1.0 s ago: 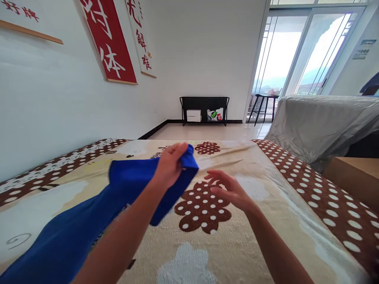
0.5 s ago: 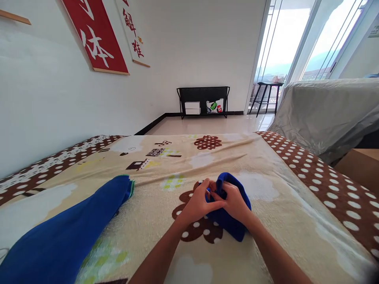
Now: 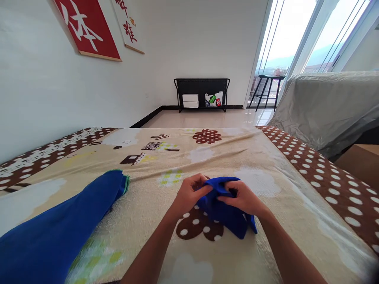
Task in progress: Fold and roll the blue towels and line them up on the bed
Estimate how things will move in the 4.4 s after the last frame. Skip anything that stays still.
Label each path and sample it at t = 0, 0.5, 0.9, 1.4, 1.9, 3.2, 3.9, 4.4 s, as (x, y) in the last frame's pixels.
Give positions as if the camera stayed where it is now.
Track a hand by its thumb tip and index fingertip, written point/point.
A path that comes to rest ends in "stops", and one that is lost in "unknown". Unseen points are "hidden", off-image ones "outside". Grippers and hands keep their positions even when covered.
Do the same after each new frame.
blue towel: (228, 205) (214, 196) (216, 179) (211, 191) (215, 180) (228, 254) (213, 241) (214, 240)
left hand: (211, 186)/(206, 189) (189, 171)/(182, 170) (144, 171)/(149, 160) (154, 181)/(155, 180) (148, 160)/(148, 160) (161, 195)/(155, 194) (141, 185)/(139, 185) (135, 184)/(139, 182)
right hand: (222, 196)/(230, 197) (248, 170)/(246, 169) (285, 165)/(288, 160) (270, 180)/(269, 179) (286, 164)/(291, 167) (302, 189)/(307, 189) (288, 181)/(290, 182) (291, 184)/(294, 188)

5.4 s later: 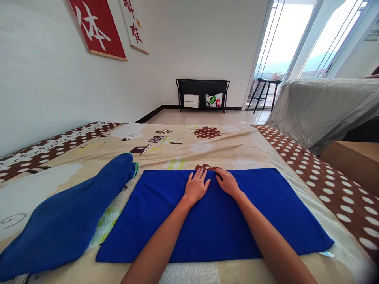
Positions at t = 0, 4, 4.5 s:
left hand: (209, 180)/(207, 171) (160, 226)/(162, 202) (174, 182)/(173, 172)
right hand: (218, 176)/(214, 171) (280, 210)/(277, 195) (238, 182)/(235, 172)

